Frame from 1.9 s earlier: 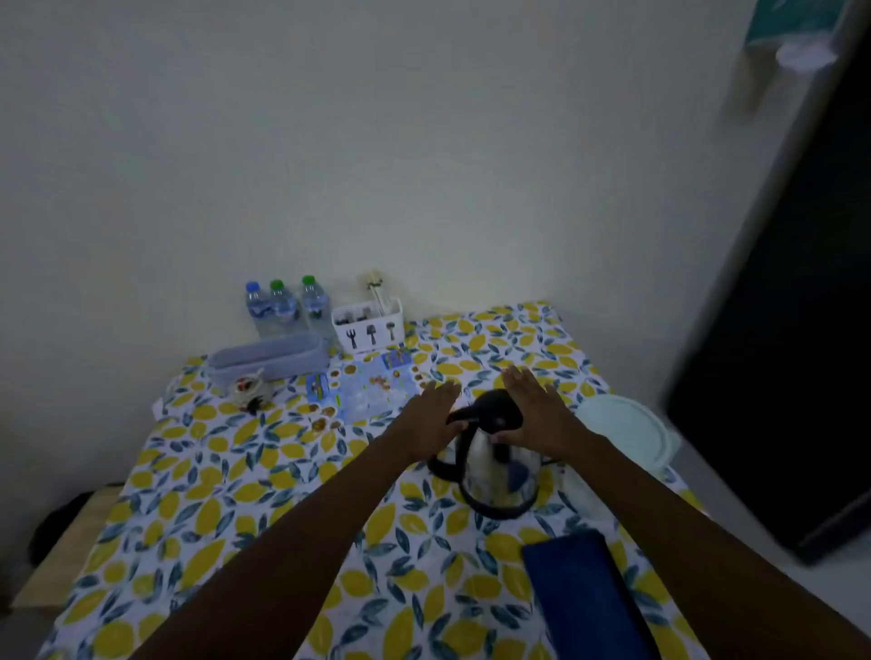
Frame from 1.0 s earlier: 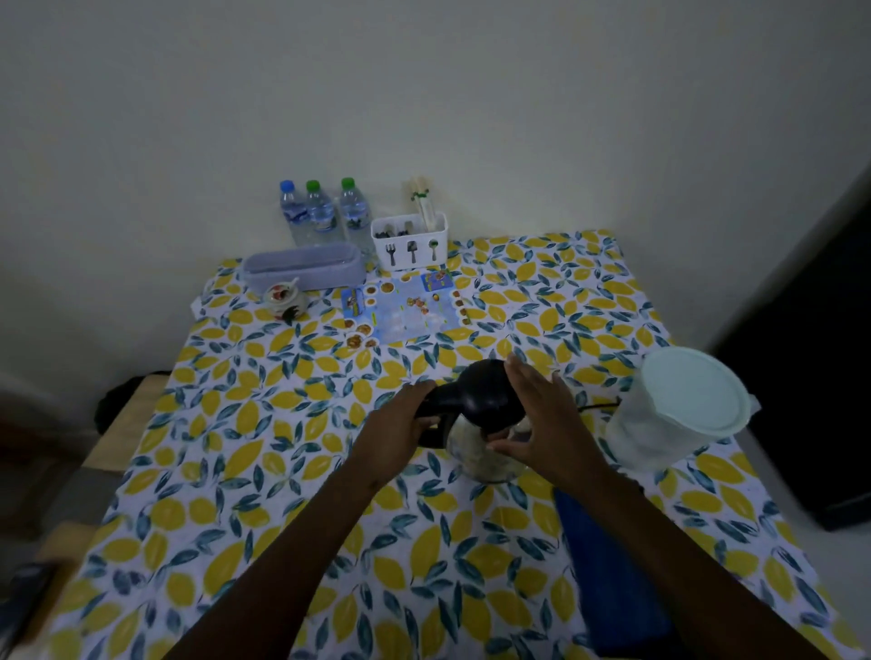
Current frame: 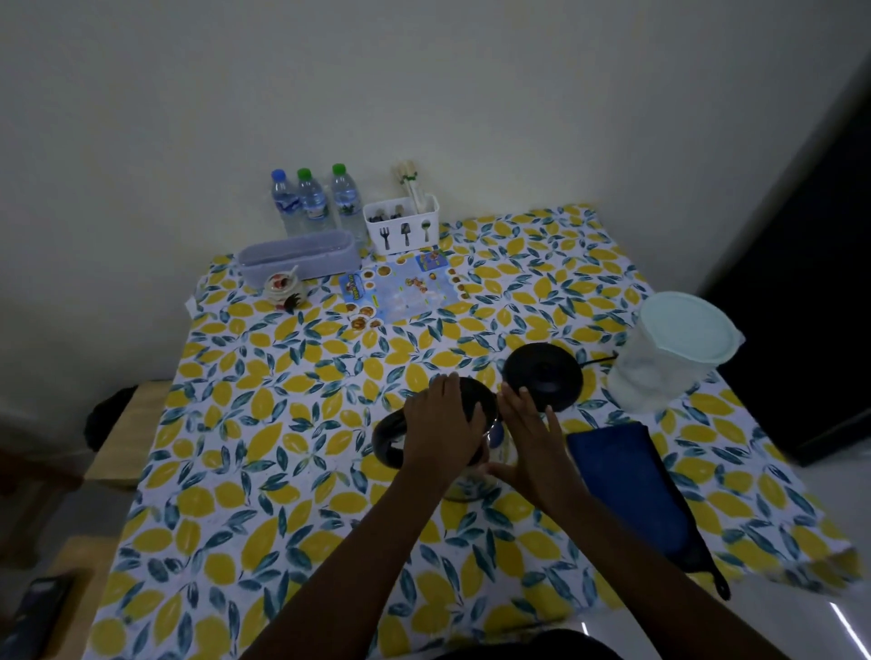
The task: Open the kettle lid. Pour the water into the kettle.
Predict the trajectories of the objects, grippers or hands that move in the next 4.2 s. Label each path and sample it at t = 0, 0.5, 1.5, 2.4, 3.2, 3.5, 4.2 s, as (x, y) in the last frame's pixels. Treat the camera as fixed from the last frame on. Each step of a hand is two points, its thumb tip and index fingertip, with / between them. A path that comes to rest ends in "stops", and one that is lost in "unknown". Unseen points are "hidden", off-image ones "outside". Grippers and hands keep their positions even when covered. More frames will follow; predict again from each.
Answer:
steel electric kettle with black lid: (470, 444) (459, 445) (451, 434) stops
plastic pitcher with mint lid: (671, 352) (671, 352) (671, 352) (660, 347) (565, 358) (551, 350) (551, 349)
left hand: (478, 401)/(451, 373) (373, 395)/(378, 385) (702, 336)/(694, 310) (702, 371)/(711, 316) (599, 395)/(580, 307) (579, 392)/(544, 312) (571, 387)/(512, 321)
right hand: (476, 459)/(501, 396) (474, 467)/(491, 395) (764, 353)/(776, 324) (708, 320)/(722, 347) (586, 294)/(603, 314) (557, 291)/(597, 303) (531, 299)/(577, 301)

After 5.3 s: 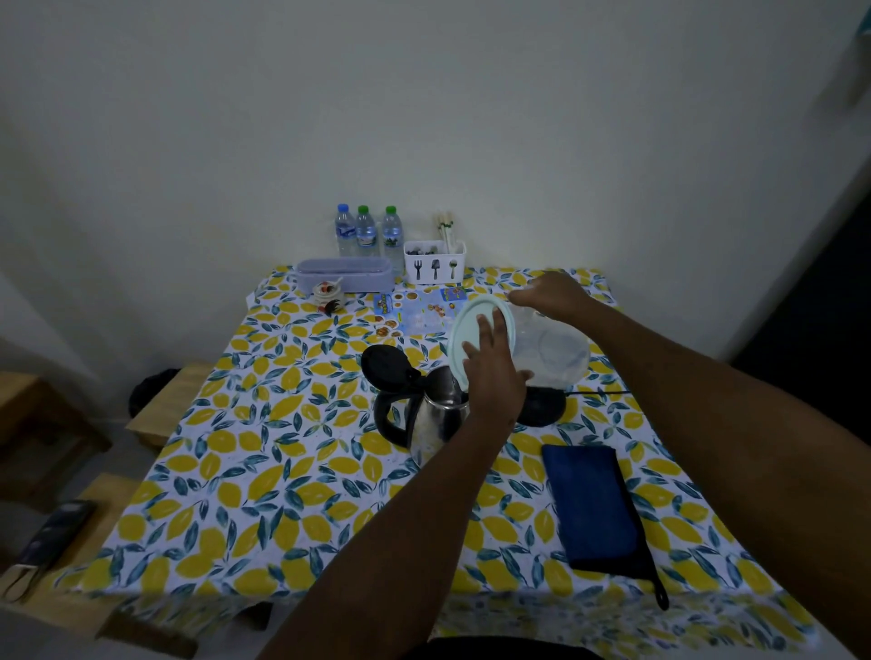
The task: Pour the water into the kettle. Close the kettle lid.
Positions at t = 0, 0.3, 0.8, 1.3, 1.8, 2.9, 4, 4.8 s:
steel electric kettle with black lid: (435, 415) (435, 415) (435, 415) (435, 415) (435, 415) (448, 424) stops
plastic pitcher with mint lid: (523, 347) (526, 355) (578, 377) (643, 378) (643, 380) (648, 385) stops
left hand: (531, 373)/(492, 314) (534, 384)/(515, 318) (589, 398)/(609, 344) (653, 393)/(682, 359) (661, 403)/(674, 368) (407, 388)/(382, 352) (460, 391)/(466, 372) (411, 395)/(412, 374)
right hand: (510, 298)/(540, 309) (530, 308)/(557, 319) (617, 341)/(624, 359) (689, 354)/(695, 369) (689, 362)/(684, 382) (470, 435)/(496, 377) (462, 421)/(484, 384) (470, 429)/(488, 377)

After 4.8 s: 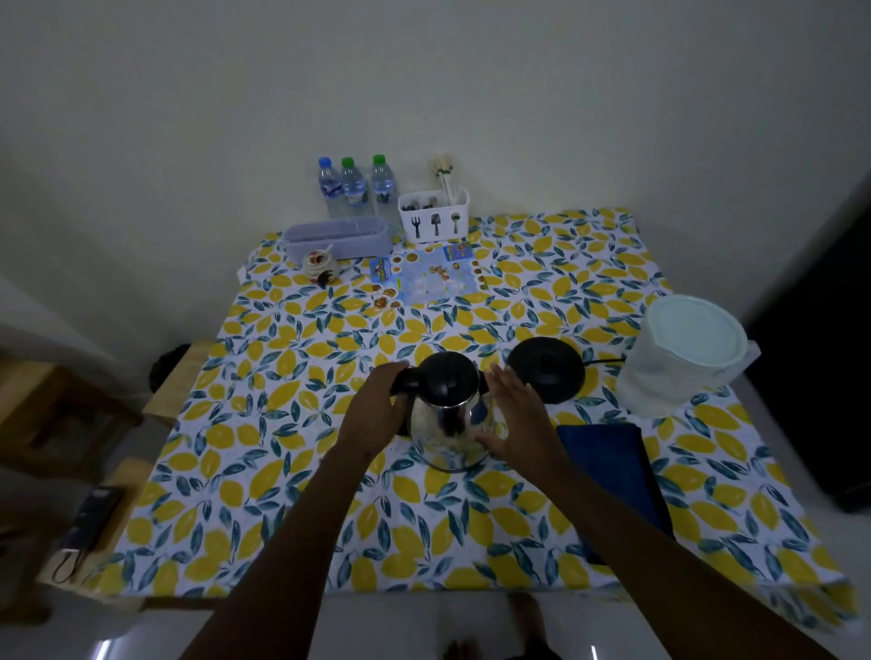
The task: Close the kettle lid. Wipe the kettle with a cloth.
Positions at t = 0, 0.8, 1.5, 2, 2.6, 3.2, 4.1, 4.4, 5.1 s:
steel electric kettle with black lid: (448, 412) (451, 409) (459, 415) (436, 428) (442, 427) (442, 424) (448, 413) (442, 407) (449, 395)
dark blue cloth: (615, 476) (614, 480) (532, 380) (435, 384) (430, 390) (449, 385) (491, 388) (475, 431) (457, 415)
left hand: (402, 393)/(402, 367) (568, 463)/(573, 435) (442, 381)/(442, 358) (403, 390)/(399, 369) (399, 399)/(391, 383) (393, 401)/(389, 386) (440, 379)/(429, 352) stops
right hand: (469, 429)/(488, 368) (594, 494)/(593, 459) (529, 364)/(517, 334) (417, 365)/(429, 352) (406, 364)/(423, 357) (421, 353)/(428, 354) (478, 357)/(474, 368) (479, 418)/(485, 404) (408, 413)/(478, 409)

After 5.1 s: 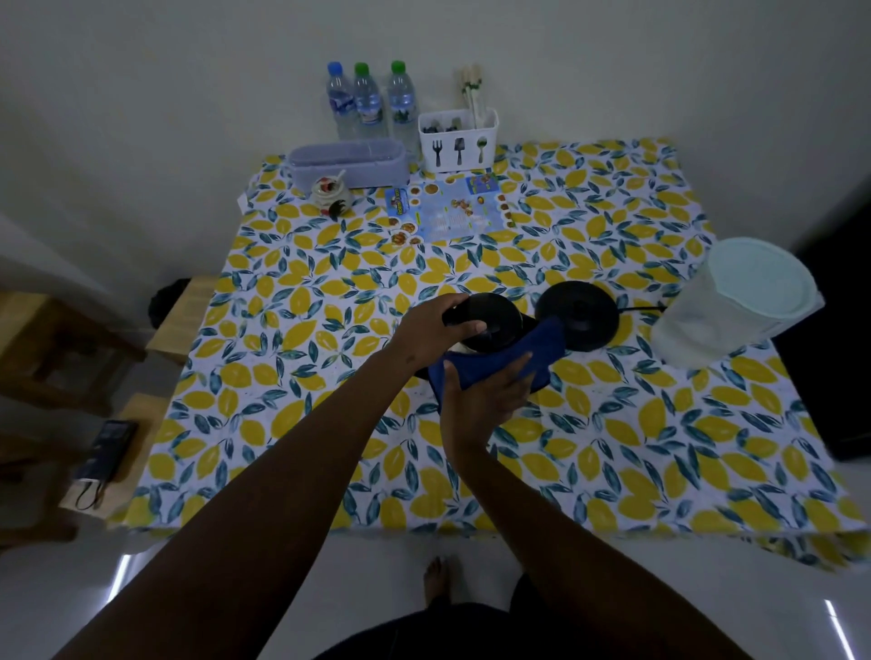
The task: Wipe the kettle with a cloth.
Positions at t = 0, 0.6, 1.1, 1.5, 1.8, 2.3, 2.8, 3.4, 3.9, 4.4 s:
steel electric kettle with black lid: (483, 340) (476, 351) (482, 356) (478, 353) (478, 353) (478, 353) (476, 359) (523, 319) (590, 286) (588, 286)
dark blue cloth: (501, 362) (504, 387) (532, 386) (640, 390) (654, 423) (659, 431) stops
left hand: (483, 325)/(467, 296) (481, 324)/(466, 296) (484, 325)/(466, 296) (592, 364)/(593, 326) (596, 408)/(593, 370) (556, 391)/(562, 367) (426, 346)/(433, 310) (484, 289)/(487, 271) (560, 255)/(563, 244) (560, 245)/(555, 215)
right hand: (446, 358)/(519, 356) (499, 381)/(532, 349) (526, 386)/(538, 353) (617, 413)/(636, 374) (604, 442)/(637, 407) (589, 405)/(605, 364) (477, 371)/(501, 305) (531, 310)/(565, 251) (609, 270)/(633, 219) (599, 260)/(631, 204)

